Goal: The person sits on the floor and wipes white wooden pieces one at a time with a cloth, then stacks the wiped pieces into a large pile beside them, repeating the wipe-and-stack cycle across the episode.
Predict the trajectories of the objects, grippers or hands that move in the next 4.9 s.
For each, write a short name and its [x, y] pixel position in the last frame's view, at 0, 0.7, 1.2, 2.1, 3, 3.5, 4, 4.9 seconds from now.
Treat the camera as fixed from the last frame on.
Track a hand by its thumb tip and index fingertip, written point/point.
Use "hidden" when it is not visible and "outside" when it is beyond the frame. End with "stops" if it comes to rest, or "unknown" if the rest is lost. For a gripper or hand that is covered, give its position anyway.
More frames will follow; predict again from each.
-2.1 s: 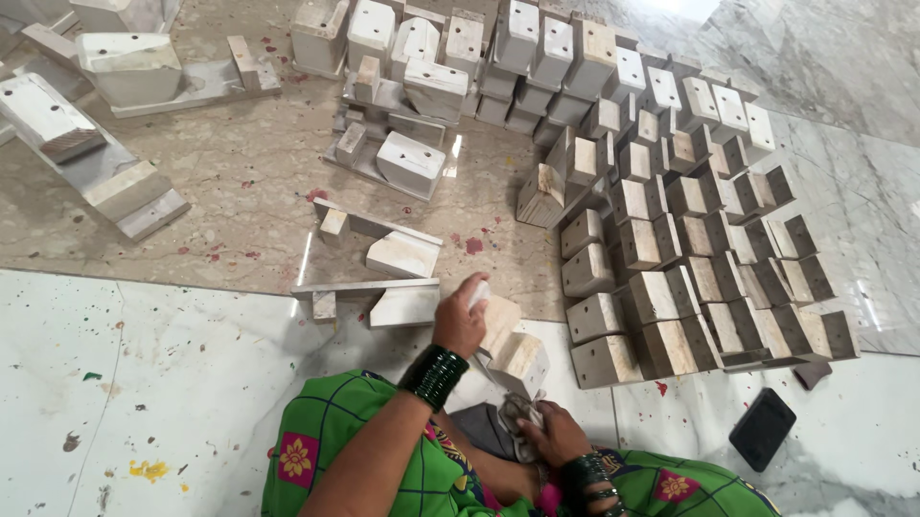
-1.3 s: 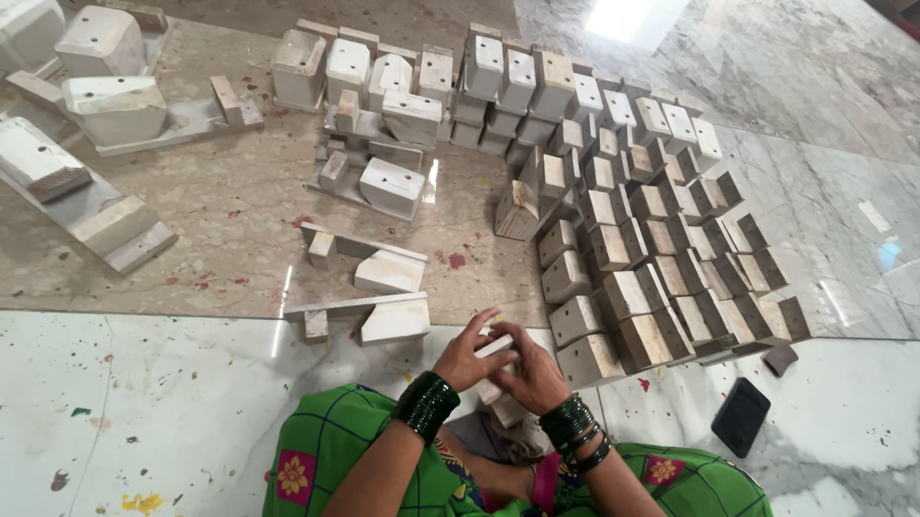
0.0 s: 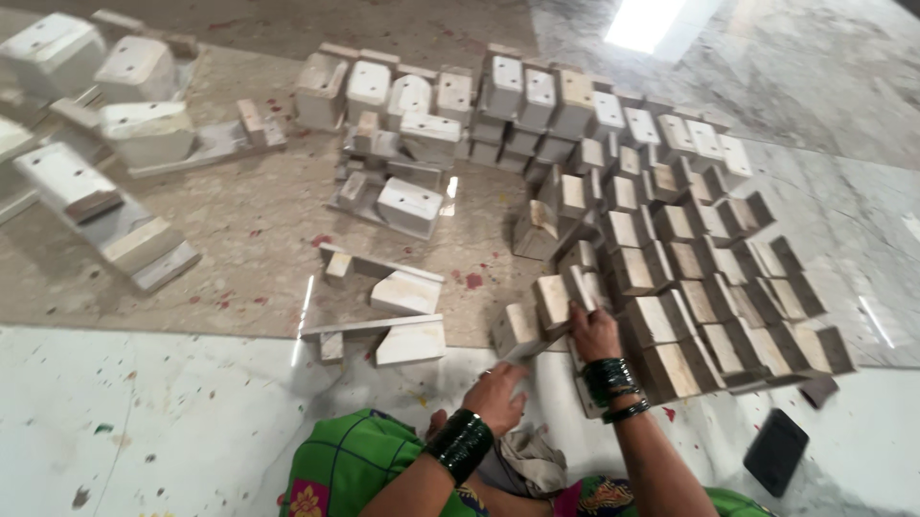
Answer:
white wooden bracket piece: [546, 312] [561, 250] [547, 245] stops
white wooden bracket piece: [378, 339] [378, 339] [378, 339] [393, 353] [497, 345] [496, 340] [497, 338] [466, 327]
crumpled off-white cloth: [530, 460] [530, 467] [525, 460] hidden [509, 456] [515, 433] [482, 352] [497, 342]
left hand: [522, 397]/[524, 374] [540, 441]/[531, 431] [562, 459]/[551, 455] [560, 453]/[531, 480] [506, 367]/[489, 310] [501, 365]/[487, 311] [491, 356]/[482, 313] [481, 343]/[448, 301]
right hand: [571, 300]/[581, 305] [590, 236]/[597, 240] [599, 272]/[628, 248] [419, 391]/[430, 334] [483, 399]/[499, 359] [526, 439]/[510, 420] [482, 368]/[484, 339] [492, 356]/[499, 331]

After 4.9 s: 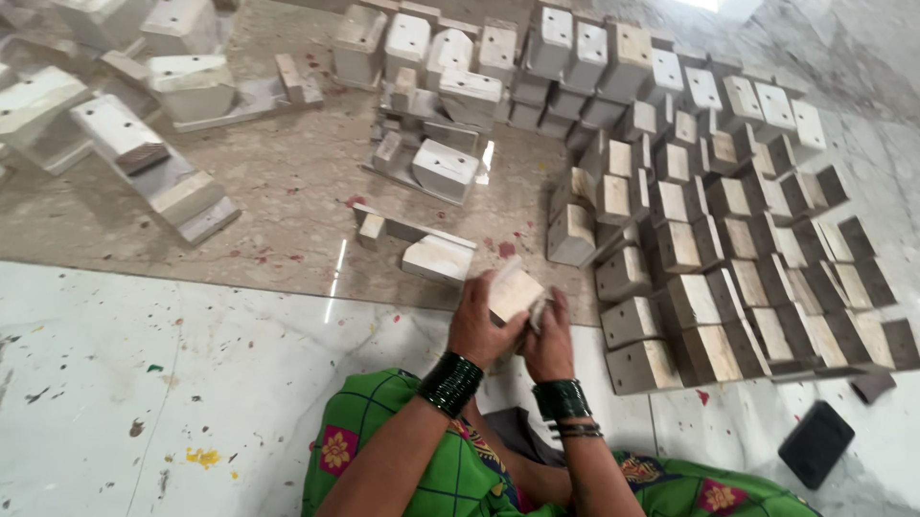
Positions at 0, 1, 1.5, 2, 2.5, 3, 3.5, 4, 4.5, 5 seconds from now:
white wooden bracket piece: [510, 294] [484, 289] [517, 320] [552, 311] [619, 277] [603, 259] stops
white wooden bracket piece: [417, 244] [417, 244] [417, 244] [417, 244] [417, 244] [417, 244] [417, 244] [417, 244] [412, 245] [473, 299]
crumpled off-white cloth: [539, 312] [486, 389] [515, 418] stops
left hand: [524, 312]/[492, 268] [491, 288]/[452, 255] [519, 340]/[507, 274] [513, 320]/[481, 265] [471, 283]/[430, 253] [491, 311]/[481, 276] [503, 325]/[493, 286] [494, 289]/[495, 258] [504, 284]/[514, 259] [469, 277]/[451, 242]
right hand: [533, 326]/[541, 301] [506, 415]/[481, 377] [538, 361]/[586, 291] [551, 333]/[587, 284] [617, 291]/[677, 251] [599, 269]/[657, 234] [604, 262]/[674, 229] [453, 300]/[472, 251] [448, 292]/[457, 233] [496, 349]/[519, 297]

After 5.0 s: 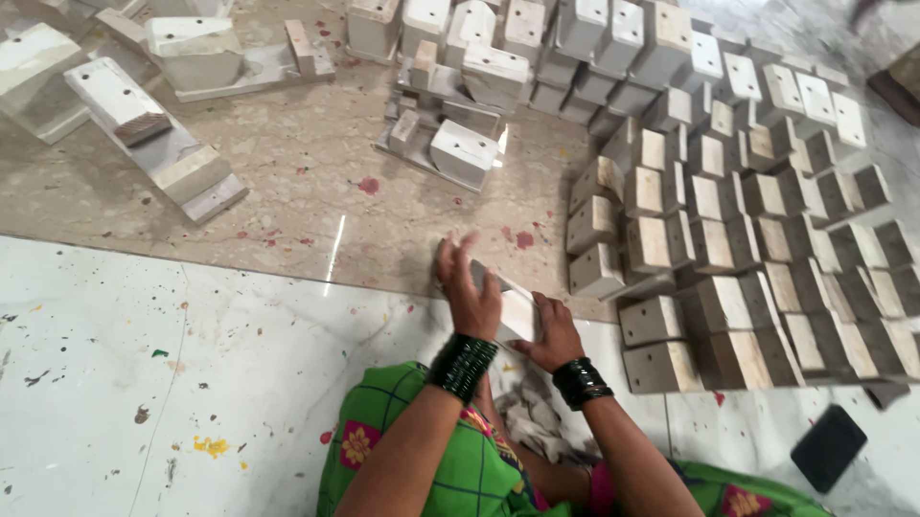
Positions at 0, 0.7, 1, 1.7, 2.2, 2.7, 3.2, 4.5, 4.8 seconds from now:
white wooden bracket piece: [496, 297] [510, 306] [526, 297] [545, 306] [543, 304] [526, 303] [539, 311] [484, 292] [526, 325]
crumpled off-white cloth: [533, 419] [533, 419] [533, 419] [616, 323] [553, 303] [579, 340] [523, 354] [566, 355] [589, 318]
left hand: [489, 271]/[472, 234] [486, 265]/[474, 265] [512, 281]/[498, 274] [526, 311]/[528, 255] [547, 305]/[528, 263] [512, 280]/[507, 250] [533, 305]/[526, 262] [445, 265]/[432, 239] [521, 303]/[528, 277]
right hand: [511, 345]/[537, 291] [525, 367]/[549, 310] [518, 358]/[544, 316] [620, 339]/[627, 307] [547, 328]/[542, 299] [578, 343]/[588, 318] [502, 344]/[504, 303] [568, 358]/[586, 324] [590, 332]/[592, 297]

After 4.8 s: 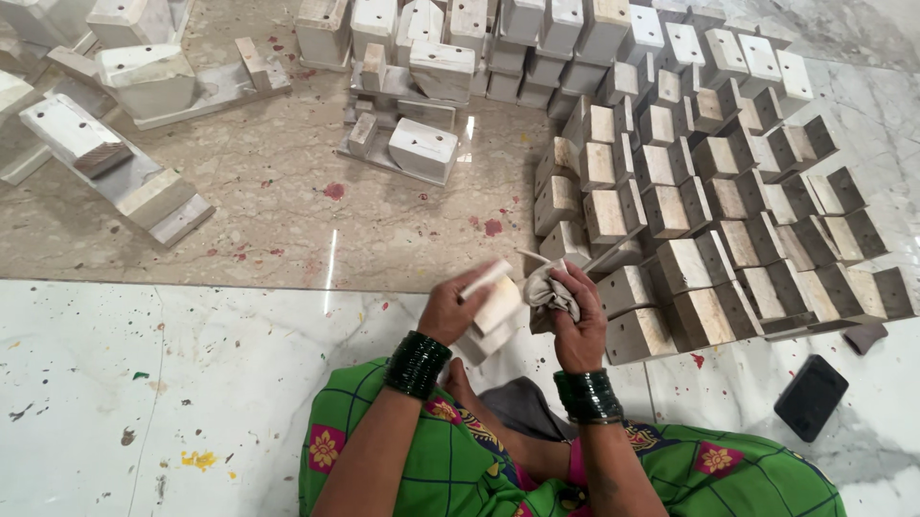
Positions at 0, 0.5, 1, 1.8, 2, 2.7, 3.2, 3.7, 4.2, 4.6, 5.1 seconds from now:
white wooden bracket piece: [490, 307] [497, 354] [496, 366] [588, 310] [612, 289] [608, 279] [604, 277] [602, 270] stops
crumpled off-white cloth: [549, 293] [567, 307] [519, 311] [450, 264] [452, 262] [449, 265] [452, 263] [469, 270] [465, 272] [466, 273] [472, 276]
left hand: [489, 288]/[494, 262] [513, 338]/[526, 328] [520, 339]/[528, 314] [453, 262]/[458, 258] [456, 262]/[457, 258] [455, 266]/[453, 266] [462, 268]/[456, 268] [479, 278]/[466, 273] [479, 281]/[465, 277] [481, 282]/[465, 276] [486, 287]/[475, 280]
right hand: [559, 308]/[556, 273] [581, 301]/[590, 271] [513, 348]/[563, 281] [620, 299]/[636, 273] [639, 285]/[658, 259] [641, 267]/[656, 247] [637, 268]/[650, 247] [634, 264]/[648, 245] [631, 267]/[648, 244] [622, 235]/[655, 200] [624, 238]/[644, 201]

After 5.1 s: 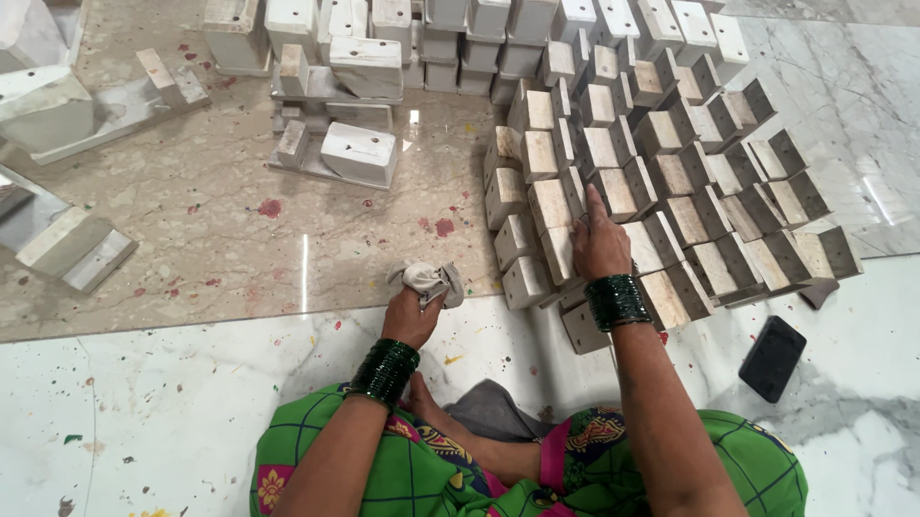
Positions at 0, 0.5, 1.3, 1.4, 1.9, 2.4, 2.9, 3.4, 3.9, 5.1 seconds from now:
white wooden bracket piece: [336, 152] [336, 152] [336, 152] [336, 152] [336, 152] [342, 158] [366, 222] [409, 290] stops
crumpled off-white cloth: [427, 281] [427, 280] [463, 364] [462, 376] [498, 395] [511, 373] [478, 384] [460, 387] [465, 377] [471, 362]
white wooden bracket piece: [551, 73] [551, 73] [551, 73] [551, 73] [551, 73] [551, 73] [551, 73] [551, 73] [547, 76] [521, 82]
left hand: [444, 290]/[433, 283] [444, 288]/[431, 283] [468, 364]/[457, 342] [468, 372]/[459, 347] [500, 388]/[495, 375] [510, 389]/[501, 381] [492, 394]/[477, 372] [481, 385]/[465, 364] [481, 381]/[463, 364] [483, 369]/[465, 355]
right hand: [578, 224]/[593, 183] [578, 220]/[595, 179] [461, 254]/[469, 203] [429, 273]/[429, 221] [386, 227]/[370, 185] [389, 193]/[371, 136] [418, 257]/[401, 204] [457, 324]/[442, 275] [570, 59]/[576, 32] [565, 69]/[551, 68]

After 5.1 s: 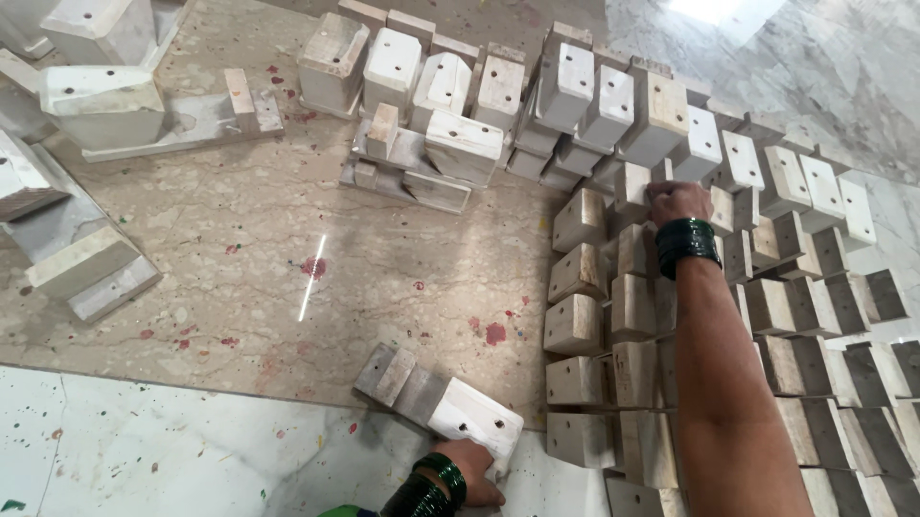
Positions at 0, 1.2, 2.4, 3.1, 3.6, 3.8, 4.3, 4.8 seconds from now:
white wooden bracket piece: [615, 313] [615, 313] [619, 305] [625, 261] stops
white wooden bracket piece: [618, 375] [618, 375] [618, 375] [618, 375] [618, 375] [618, 375] [621, 367] [615, 329]
white wooden bracket piece: [624, 444] [624, 444] [624, 444] [624, 444] [624, 444] [619, 444] [618, 423] [614, 384]
crumpled off-white cloth: [486, 488] [483, 499] [482, 503] [479, 503] [479, 488] [468, 482] [456, 473] [447, 479]
stained wooden bracket piece: [617, 260] [622, 257] [629, 228] stops
left hand: [500, 505]/[479, 473] [504, 497]/[484, 464] [504, 496]/[483, 466] [496, 499]/[478, 468] [498, 485]/[481, 453] [489, 482]/[473, 445] [480, 477]/[472, 431] [474, 484]/[448, 443]
right hand: [664, 192]/[648, 185] [663, 237]/[677, 237] [665, 282]/[668, 232] [675, 242]/[692, 187] [624, 442]/[657, 354] [620, 494]/[645, 384] [628, 442]/[636, 385] [622, 390]/[629, 341]

